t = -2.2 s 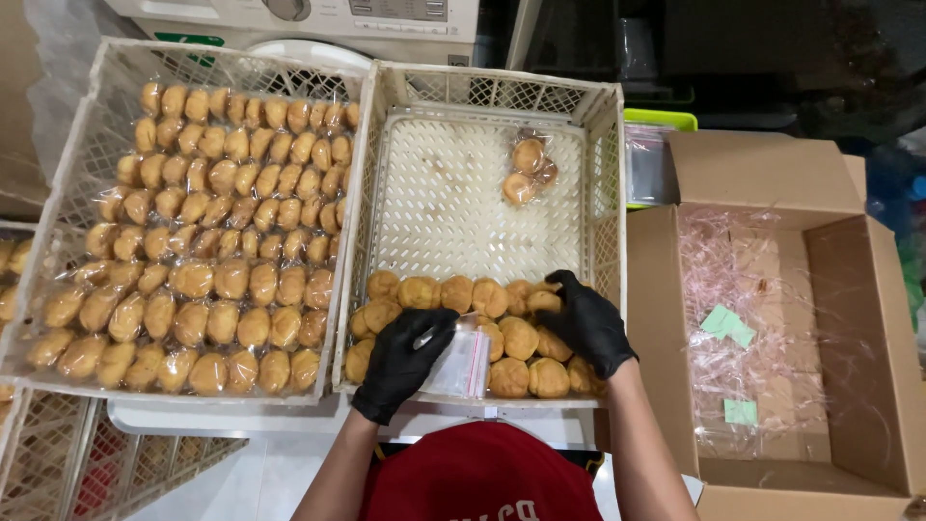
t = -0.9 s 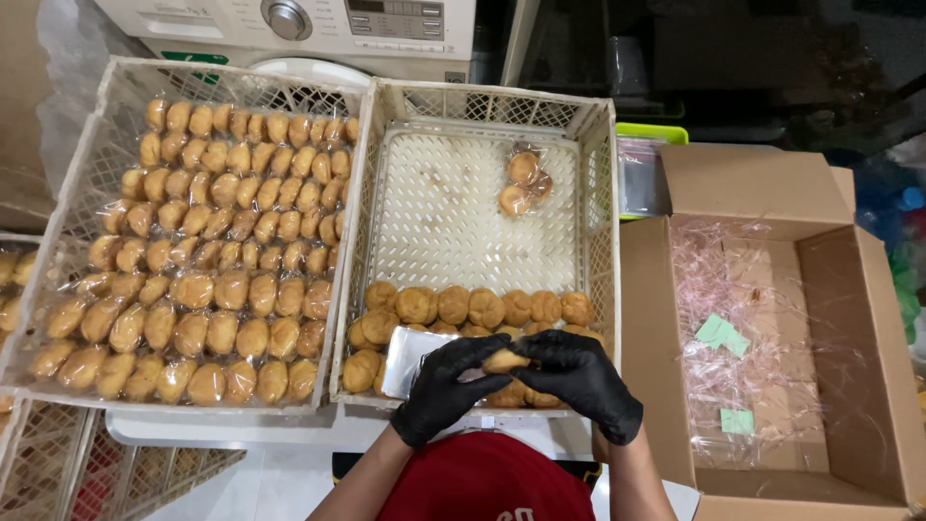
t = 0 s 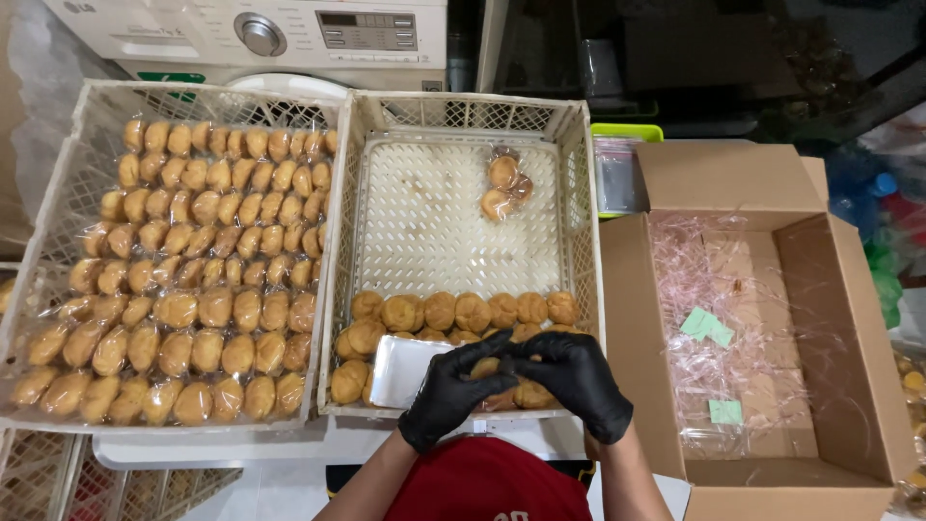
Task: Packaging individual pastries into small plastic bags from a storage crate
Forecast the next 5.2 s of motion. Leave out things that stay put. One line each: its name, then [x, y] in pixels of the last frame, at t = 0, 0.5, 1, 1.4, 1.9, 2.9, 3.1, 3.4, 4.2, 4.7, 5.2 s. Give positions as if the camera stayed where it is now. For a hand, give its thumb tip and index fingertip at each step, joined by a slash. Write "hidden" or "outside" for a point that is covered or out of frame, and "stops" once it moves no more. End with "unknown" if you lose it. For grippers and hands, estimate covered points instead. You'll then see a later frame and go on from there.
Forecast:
round golden pastry: [488, 369] [509, 405] [501, 387] [496, 374] [495, 375] [498, 381] [500, 380] [504, 380] [491, 424] [533, 212] [542, 172]
left hand: [509, 379]/[505, 337] [524, 385]/[526, 343] [512, 363]/[514, 323] [494, 352]/[505, 319] [488, 355]/[510, 333] [490, 355]/[519, 345] [490, 350]/[521, 341] [503, 347]/[512, 328] [477, 379]/[478, 347] [448, 342]/[384, 270] [481, 358]/[494, 355]
right hand: [511, 364]/[509, 352] [544, 334]/[546, 333] [758, 257]/[763, 234] [791, 324]/[762, 321] [765, 329]/[775, 342] [818, 334]/[766, 352] [810, 347]/[799, 384] [551, 376]/[552, 358] [505, 377]/[498, 378] [528, 283]/[517, 265] [475, 367]/[463, 302]

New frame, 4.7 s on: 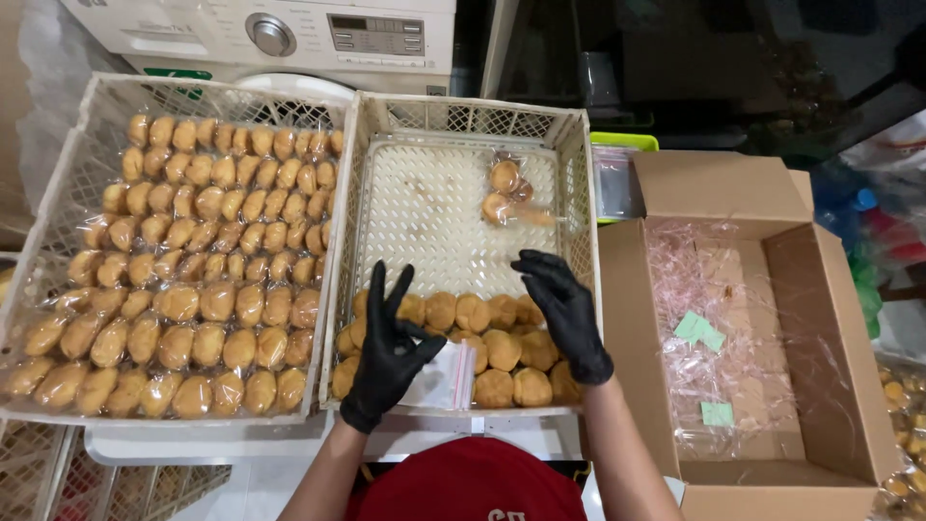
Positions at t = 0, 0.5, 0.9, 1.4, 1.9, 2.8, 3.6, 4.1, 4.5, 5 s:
round golden pastry: [532, 216] [543, 176] stops
round golden pastry: [560, 308] [560, 308] [560, 308] [560, 308] [560, 308] [553, 306] [523, 314] [484, 334] [486, 351] [489, 367]
left hand: [450, 338]/[388, 267] [482, 354]/[494, 353] [500, 378]/[495, 384] [458, 405]/[440, 288] [428, 342]/[421, 341] [426, 354]/[421, 343] [445, 334]/[439, 324] [467, 353]/[469, 328] [484, 372]/[475, 332] [493, 385]/[490, 338]
right hand: [529, 283]/[518, 265] [478, 361]/[466, 298] [481, 354]/[481, 290] [511, 336]/[546, 334] [464, 377]/[482, 384] [520, 303]/[521, 294] [520, 317]/[533, 291] [499, 333]/[497, 316] [503, 360]/[499, 341] [509, 367]/[502, 351]

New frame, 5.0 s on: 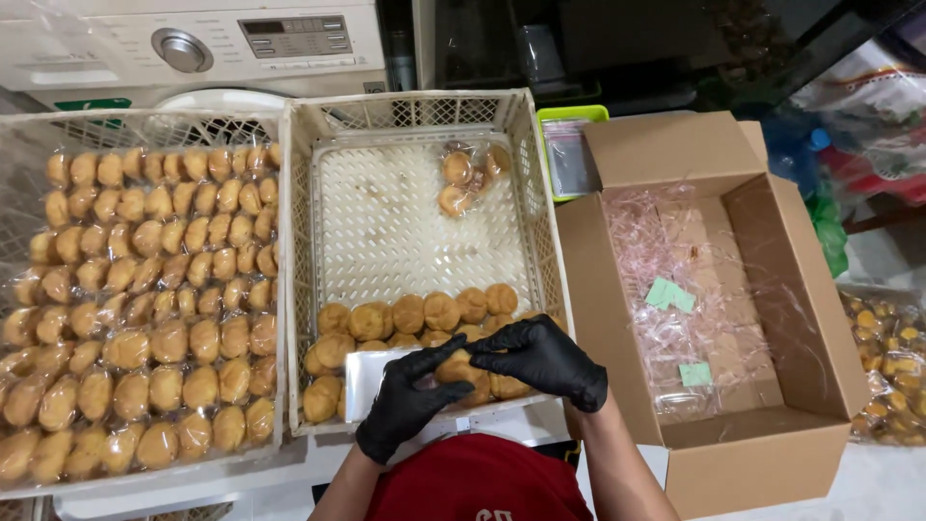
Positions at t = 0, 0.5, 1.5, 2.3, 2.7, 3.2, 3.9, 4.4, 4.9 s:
round golden pastry: [459, 369] [461, 385] [477, 389] stops
left hand: [467, 384]/[459, 338] [481, 393]/[480, 353] [488, 374]/[482, 331] [481, 375]/[475, 331] [480, 374]/[480, 335] stops
right hand: [478, 365]/[471, 350] [487, 378]/[486, 379] [542, 326]/[541, 315] [718, 262]/[715, 252] [754, 227]/[750, 214] [699, 255]/[692, 243] [694, 298]/[689, 283] [719, 282]/[718, 265] [692, 298]/[687, 268]

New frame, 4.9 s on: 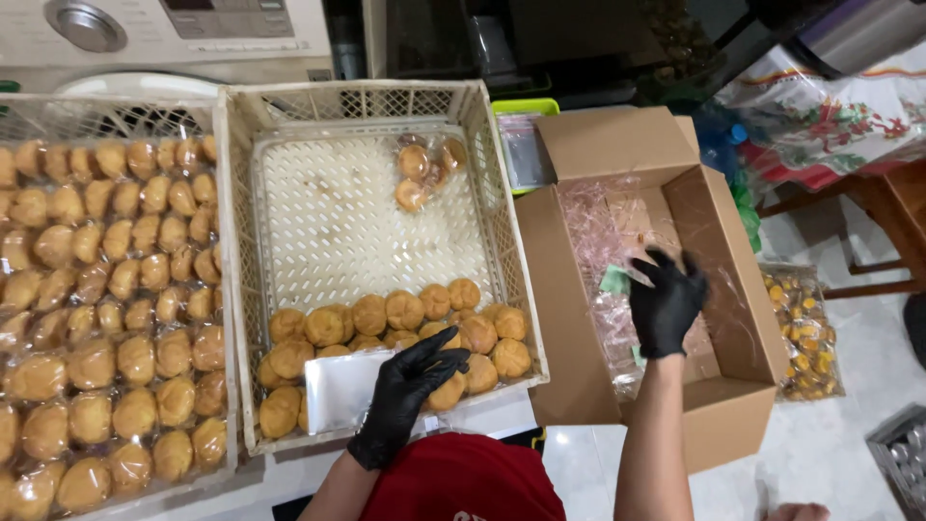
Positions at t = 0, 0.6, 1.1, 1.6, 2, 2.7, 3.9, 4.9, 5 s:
round golden pastry: [444, 388] [440, 380] [437, 373] [437, 424] [414, 230] [360, 200] stops
left hand: [449, 367]/[451, 330] [428, 357]/[440, 320] [432, 360]/[438, 340] [432, 393]/[433, 358] [400, 355]/[322, 299] [407, 383]/[315, 304] [368, 358]/[367, 350] [355, 359]/[344, 333] [364, 351]/[350, 328]
right hand: [642, 280]/[636, 252] [603, 308]/[621, 295] [454, 357]/[458, 325] [470, 368]/[461, 387] [474, 290]/[458, 277] [570, 239]/[567, 239] [463, 362]/[456, 343] [448, 293]/[454, 256] [445, 297]/[447, 264]

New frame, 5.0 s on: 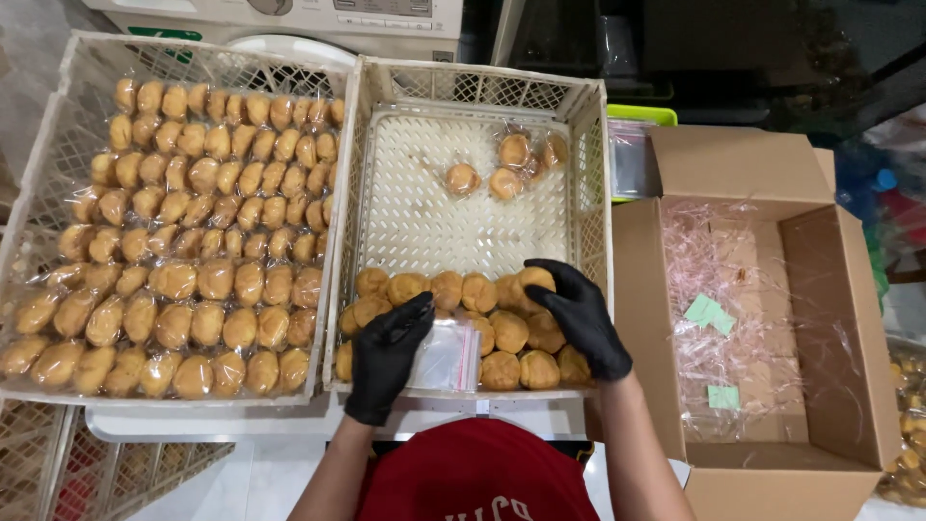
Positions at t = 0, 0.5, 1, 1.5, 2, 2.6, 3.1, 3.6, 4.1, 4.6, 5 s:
round golden pastry: [534, 284] [519, 308] [533, 315] [503, 326] [490, 343] [486, 355] [537, 368] [529, 400] [531, 393] [528, 367] [488, 351]
left hand: [438, 323]/[430, 298] [464, 330]/[474, 309] [458, 315]/[453, 298] [483, 346]/[481, 321] [492, 363]/[484, 327] [491, 373]/[482, 337] [542, 383]/[543, 354] [556, 401]/[557, 362] [537, 372]/[540, 333] [522, 346]/[540, 327] [489, 330]/[492, 299]
right hand: [525, 289]/[533, 257] [529, 294]/[541, 295] [548, 312]/[562, 310] [519, 330]/[511, 304] [512, 345]/[510, 327] [515, 364]/[502, 340] [559, 383]/[548, 359] [570, 386]/[560, 400] [544, 341]/[546, 330] [752, 287]/[752, 267] [595, 336]/[586, 323]

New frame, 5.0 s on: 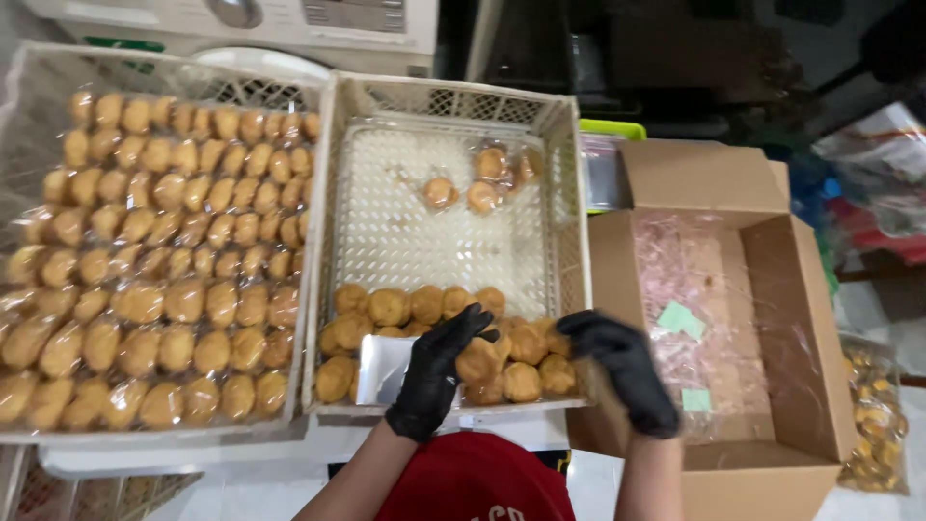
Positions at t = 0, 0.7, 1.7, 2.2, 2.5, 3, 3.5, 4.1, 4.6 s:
round golden pastry: [440, 192] [440, 192] [440, 192] [383, 245] [176, 243] [95, 279] hidden hidden hidden
round golden pastry: [476, 362] [393, 392] [126, 270] hidden hidden hidden hidden hidden hidden
golden pastry in clear bag: [483, 197] [483, 197] [483, 197] [483, 197] [483, 197] [483, 197] [480, 193] [188, 234] [35, 291]
left hand: [476, 340]/[478, 308] [383, 388]/[383, 353] [165, 274]/[159, 252] [358, 266]/[316, 217] [189, 258]/[165, 222] [91, 283]/[92, 262] [307, 258]/[254, 212] [210, 243]/[195, 217] [60, 293]/[42, 265]
right hand: [580, 342]/[571, 330] [430, 368]/[426, 384] [433, 222]/[444, 203] [369, 272]/[360, 218] [398, 293]/[386, 249] [458, 287]/[446, 272] [462, 200]/[495, 209] [412, 289]/[410, 272] [460, 277]/[451, 267]

